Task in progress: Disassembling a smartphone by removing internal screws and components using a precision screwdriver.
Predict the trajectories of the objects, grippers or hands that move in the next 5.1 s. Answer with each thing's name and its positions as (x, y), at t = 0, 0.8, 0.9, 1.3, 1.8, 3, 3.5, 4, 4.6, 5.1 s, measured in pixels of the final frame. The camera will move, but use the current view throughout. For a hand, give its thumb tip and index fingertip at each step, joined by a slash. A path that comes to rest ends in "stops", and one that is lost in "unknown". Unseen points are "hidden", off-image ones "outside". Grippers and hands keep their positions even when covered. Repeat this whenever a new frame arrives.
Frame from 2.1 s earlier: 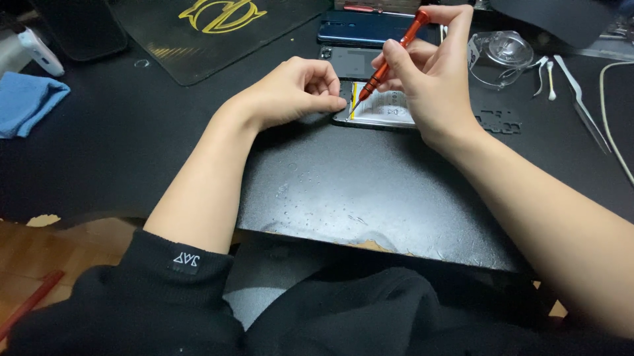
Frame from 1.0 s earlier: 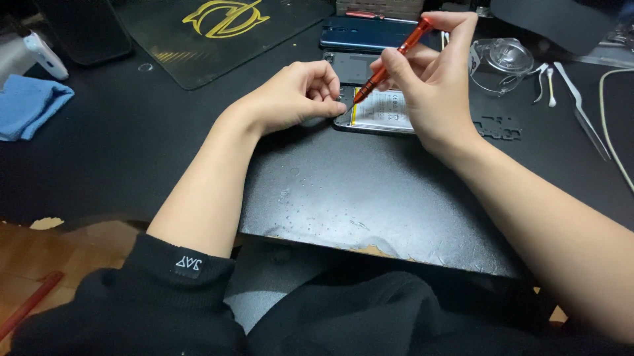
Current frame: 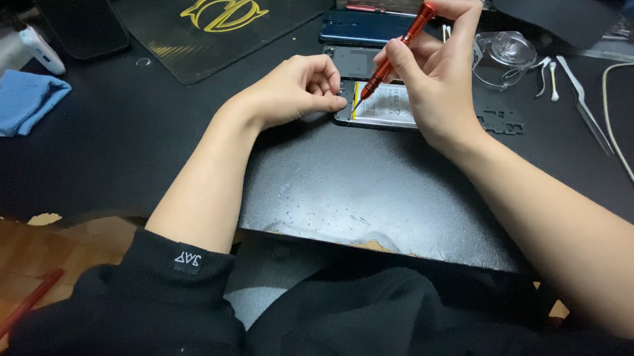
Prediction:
left hand: (345, 106)/(336, 93) (345, 106)/(337, 94) (344, 106)/(337, 94) (345, 106)/(337, 95) (345, 106)/(336, 95) (344, 106)/(337, 97) (348, 111)/(338, 100) (348, 111)/(338, 100) (348, 111)/(338, 101) (343, 119)/(346, 106)
right hand: (389, 43)/(423, 18) (388, 43)/(426, 16) (387, 44)/(426, 16) (389, 41)/(426, 11) (386, 42)/(424, 13) (377, 49)/(414, 18) (376, 45)/(413, 10) (375, 48)/(411, 13) (375, 48)/(415, 17) (379, 45)/(419, 11)

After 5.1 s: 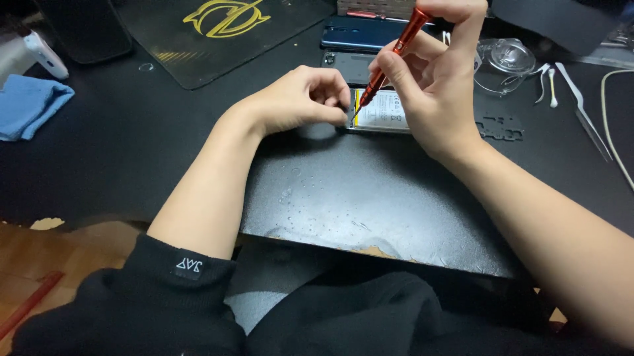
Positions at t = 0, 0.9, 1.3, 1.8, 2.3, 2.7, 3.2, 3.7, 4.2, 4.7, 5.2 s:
red precision screwdriver: (389, 63) (398, 56) (415, 38) (415, 35) (418, 33) (419, 36) (403, 51) (386, 49) (368, 50) (363, 47) (363, 53)
left hand: (344, 124)/(347, 111) (350, 110)/(350, 114) (346, 53)/(348, 66) (339, 36)/(342, 56) (341, 38)/(343, 59) (354, 61)/(353, 80) (348, 52)/(357, 96) (347, 54)/(355, 104) (345, 57)/(351, 107) (353, 122)/(356, 99) (356, 124)/(353, 98)
right hand: (380, 53)/(420, 20) (399, 38)/outside (425, 19)/outside (425, 18)/(475, 16) (425, 17)/(477, 21) (421, 14)/outside (405, 29)/outside (379, 36)/(413, 6) (357, 48)/(381, 7) (361, 50)/outside (343, 49)/(376, 45)

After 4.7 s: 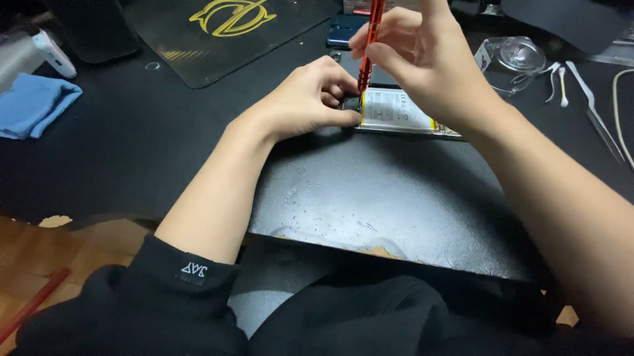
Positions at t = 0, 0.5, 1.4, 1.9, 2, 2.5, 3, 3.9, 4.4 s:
right hand: (369, 47)/outside (350, 47)/(384, 42) (363, 47)/outside (383, 33)/outside (381, 35)/outside (360, 42)/outside (365, 47)/outside (363, 46)/outside (366, 43)/outside

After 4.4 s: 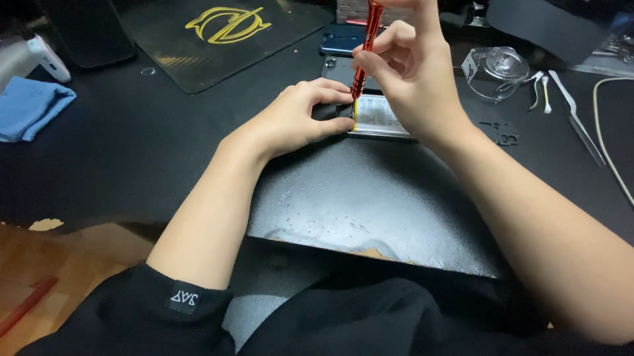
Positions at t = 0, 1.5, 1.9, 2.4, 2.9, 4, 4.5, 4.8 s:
right hand: (356, 54)/outside (349, 55)/(379, 11) (363, 52)/(384, 1) (348, 58)/(376, 10) (357, 54)/outside (348, 59)/(374, 8) (356, 56)/(368, 11) (344, 56)/(365, 5)

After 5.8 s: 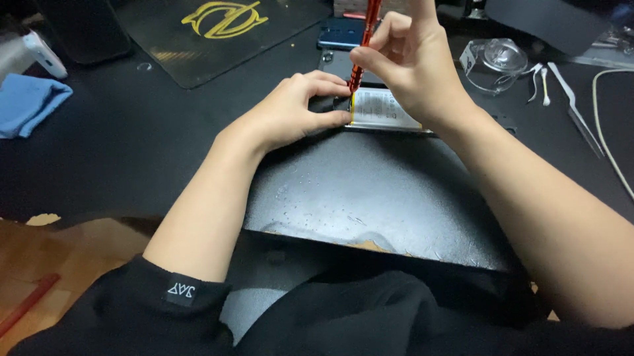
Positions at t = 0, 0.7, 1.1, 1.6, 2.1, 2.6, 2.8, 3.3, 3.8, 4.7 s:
red precision screwdriver: (364, 49) (524, 0) (529, 102) (534, 78) (539, 83) (524, 82) (508, 81) (475, 90) (476, 86) (477, 94)
black plastic motherboard cover: (505, 124) (505, 124) (479, 130) (491, 94) (490, 78) (473, 97) (464, 103) (434, 115) stops
left hand: (349, 120)/(352, 96) (348, 118)/(358, 94) (425, 81)/(420, 85) (434, 98)/(421, 89) (432, 99)/(436, 97) (432, 98)/(435, 100) (431, 98)/(432, 102) (412, 84)/(433, 96) (435, 106)/(430, 95) (434, 105)/(428, 95)
right hand: (353, 54)/outside outside (483, 144)/(486, 124) (490, 89)/(499, 85) (505, 65)/(494, 66) (483, 87)/(490, 73) (474, 91)/(469, 81) (445, 102)/(433, 89) (440, 106)/(437, 79) (449, 108)/(438, 79)

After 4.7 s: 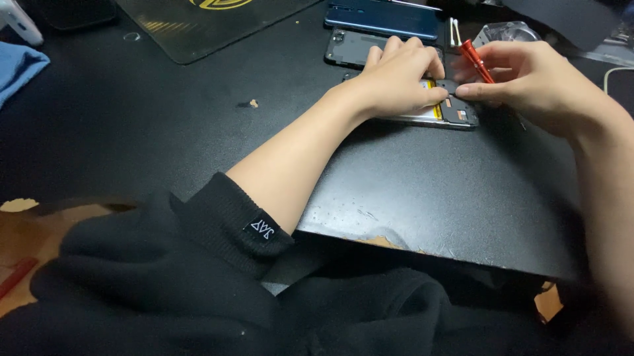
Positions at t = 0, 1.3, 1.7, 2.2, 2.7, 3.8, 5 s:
red precision screwdriver: (492, 84) (497, 85) (508, 85) (514, 90) stops
black plastic motherboard cover: (457, 104) (460, 103) (469, 101) (473, 105) stops
left hand: (446, 94)/(438, 83) (433, 79)/(438, 82) (449, 92)/(442, 78) (455, 72)/(443, 79) (445, 70)/(439, 65) (438, 67)/(435, 77) (390, 67)/(398, 73)
right hand: (461, 98)/(452, 66) (464, 117)/(466, 74) (477, 116)/(487, 72) (478, 116)/(485, 77) stops

